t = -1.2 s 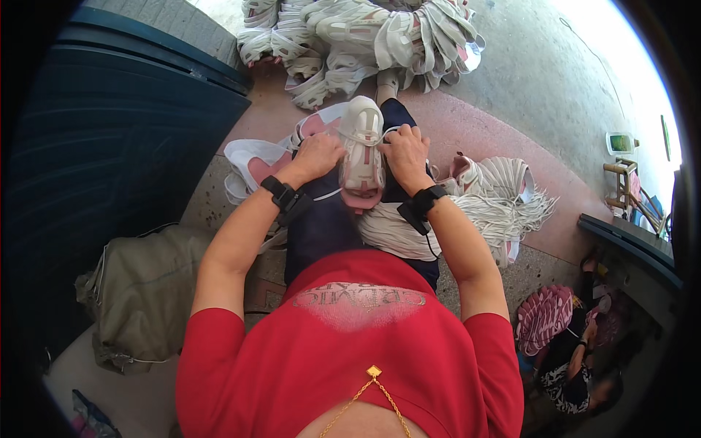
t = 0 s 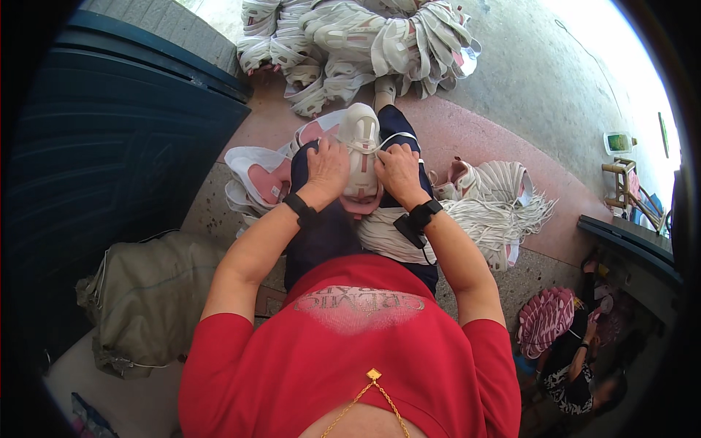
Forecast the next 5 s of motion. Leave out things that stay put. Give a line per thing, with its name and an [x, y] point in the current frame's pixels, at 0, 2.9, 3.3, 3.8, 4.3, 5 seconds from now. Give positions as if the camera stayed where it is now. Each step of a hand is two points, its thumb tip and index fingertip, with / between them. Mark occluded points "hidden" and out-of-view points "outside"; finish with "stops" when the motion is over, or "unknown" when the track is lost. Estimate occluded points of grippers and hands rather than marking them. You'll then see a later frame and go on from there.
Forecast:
left hand: [348, 162]/[344, 154] [225, 60]/[221, 79] [234, 108]/[232, 112] [347, 163]/[346, 166] [343, 155]/[338, 156] [351, 161]/[343, 157]

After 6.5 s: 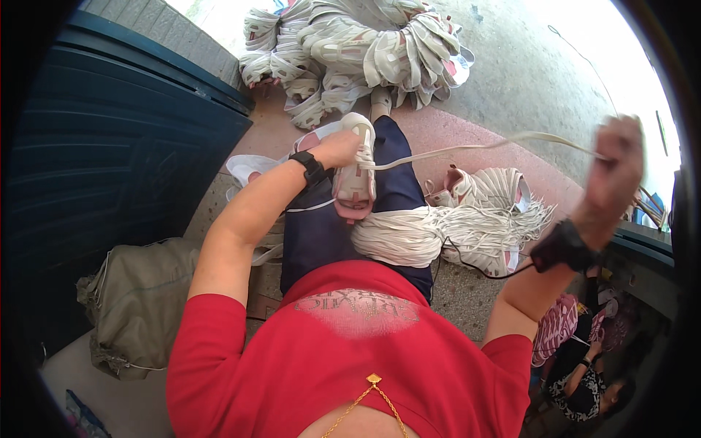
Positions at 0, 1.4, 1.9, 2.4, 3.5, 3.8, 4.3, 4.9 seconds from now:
white shoelace: [370, 164] [381, 168] [351, 163] [352, 159] [354, 158] [354, 157] [350, 157] [360, 160]
left hand: [350, 156]/[351, 152] [379, 171]/[382, 166] [182, 113]/[179, 118] [338, 166]/[343, 169] [340, 179]/[335, 170] [336, 173]/[339, 166] [339, 121]/[342, 121] [347, 169]/[343, 167]

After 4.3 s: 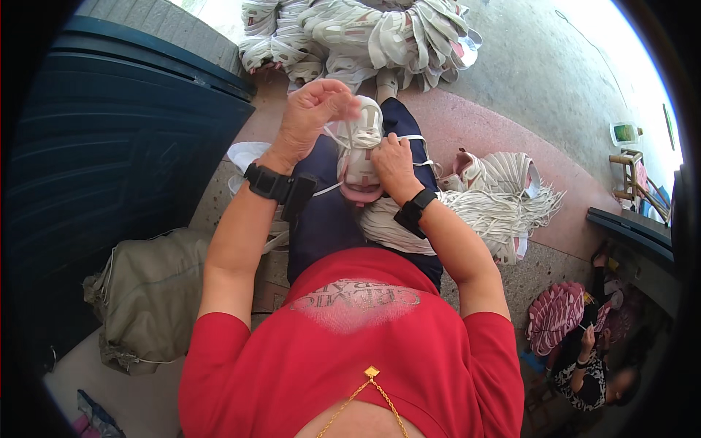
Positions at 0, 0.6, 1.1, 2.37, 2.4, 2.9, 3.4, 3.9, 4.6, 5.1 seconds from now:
left hand: [349, 102]/[352, 102] [356, 153]/[352, 151] [360, 156]/[355, 156] [360, 163]/[365, 153] [362, 164]/[366, 156] [353, 187]/[363, 178] [358, 188]/[364, 178] [355, 185]/[363, 176] [337, 155]/[343, 146] [289, 134]/[288, 130]
right hand: [379, 160]/[379, 154] [362, 181]/[366, 176] [360, 203]/[360, 187] [382, 163]/[386, 170] [379, 161]/[383, 169] [374, 165]/[373, 163] [372, 160]/[373, 159] [367, 161]/[367, 154] [381, 141]/[372, 134] [384, 139]/[384, 137]

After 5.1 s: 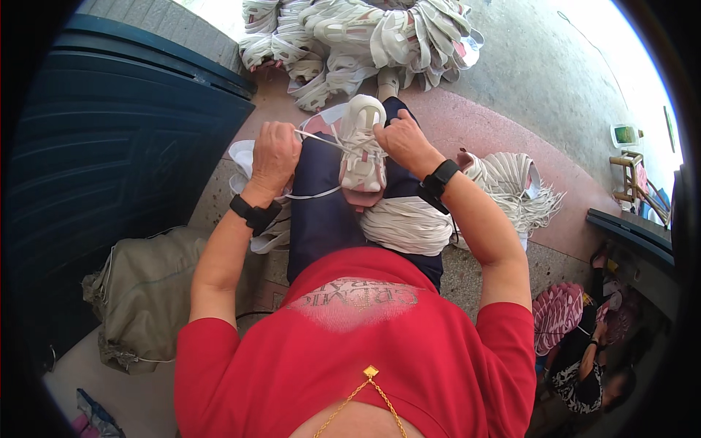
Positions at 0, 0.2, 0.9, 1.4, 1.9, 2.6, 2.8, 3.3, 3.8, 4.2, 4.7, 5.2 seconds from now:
white shoelace: [356, 146] [358, 147] [362, 149] [372, 150] [364, 158] [365, 164] [366, 159] [365, 154] [368, 150] [367, 150] [383, 154] [377, 148]
left hand: [290, 134]/[290, 130] [197, 121]/[195, 119] [301, 127]/[301, 114] [367, 151]/[365, 143] [330, 132]/[333, 128] [149, 78]/[159, 76] [235, 108]/[244, 104] [339, 159]/[336, 160] [352, 166]/[343, 159] [347, 170]/[342, 164] [400, 144]/[401, 123] [393, 134]/[387, 120]
right hand: [387, 141]/[386, 139] [401, 134]/[402, 131] [376, 188]/[370, 183] [374, 184]/[385, 168] [513, 187]/[505, 184] [574, 207]/[569, 197] [521, 181]/[515, 175] [389, 187]/[390, 190] [397, 166]/[398, 162] [383, 164]/[391, 160] [388, 176]/[391, 171] [384, 171]/[382, 165]

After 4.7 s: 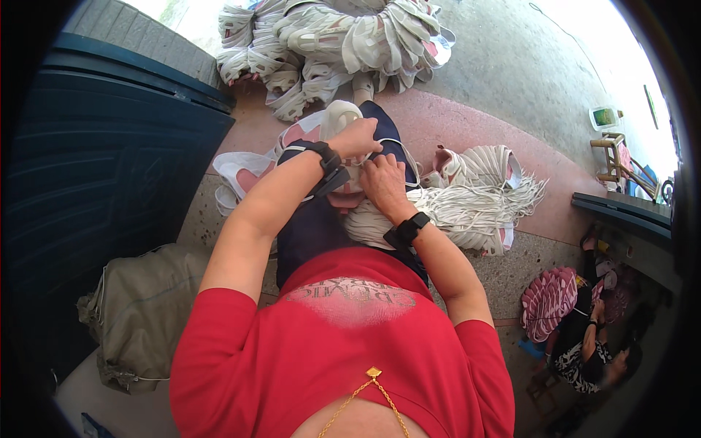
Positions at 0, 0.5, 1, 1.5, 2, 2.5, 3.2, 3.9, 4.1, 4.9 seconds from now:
white shoelace: [360, 154] [354, 148] [352, 161] [345, 150] [333, 159] [336, 161] [343, 156] [344, 154] [344, 156] [349, 149]
left hand: [376, 144]/[376, 124] [368, 134]/[362, 122] [334, 143]/[339, 129] [326, 151]/[327, 135] [330, 150]/[330, 140] [222, 62]/[227, 69] [320, 167]/[318, 176] [325, 168]/[321, 170] [327, 169]/[321, 168] [342, 160]/[340, 156]
right hand: [367, 175]/[369, 170] [362, 170]/[359, 164] [480, 91]/[470, 94] [335, 172]/[341, 172] [458, 79]/[469, 112] [526, 85]/[516, 89] [371, 168]/[370, 169] [359, 169]/[368, 171] [357, 176]/[368, 175] [366, 174]/[365, 170]

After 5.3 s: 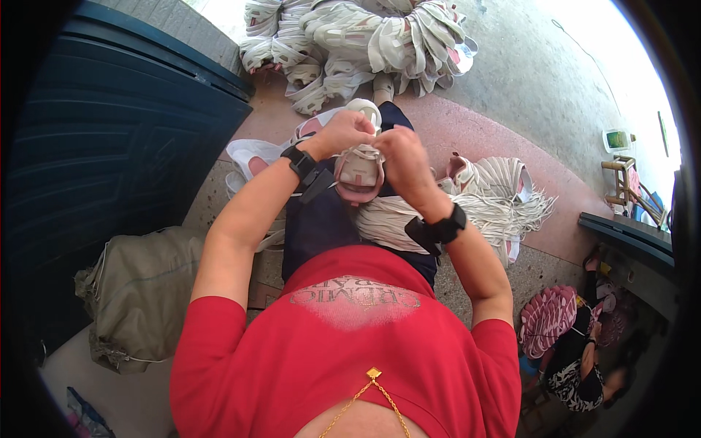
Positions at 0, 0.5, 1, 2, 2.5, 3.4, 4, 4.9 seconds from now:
left hand: [375, 142]/[371, 139] [337, 145]/[346, 134] [329, 152]/[330, 149] [304, 65]/[312, 67] [330, 163]/[327, 163] [346, 167]/[337, 168] [339, 170]/[339, 164] [231, 156]/[222, 148]
right hand: [381, 148]/[379, 144] [435, 98]/[422, 100] [346, 163]/[351, 166] [492, 84]/[484, 85] [391, 176]/[392, 176] [376, 170]/[382, 168] [384, 173]/[383, 169] [407, 148]/[406, 144]

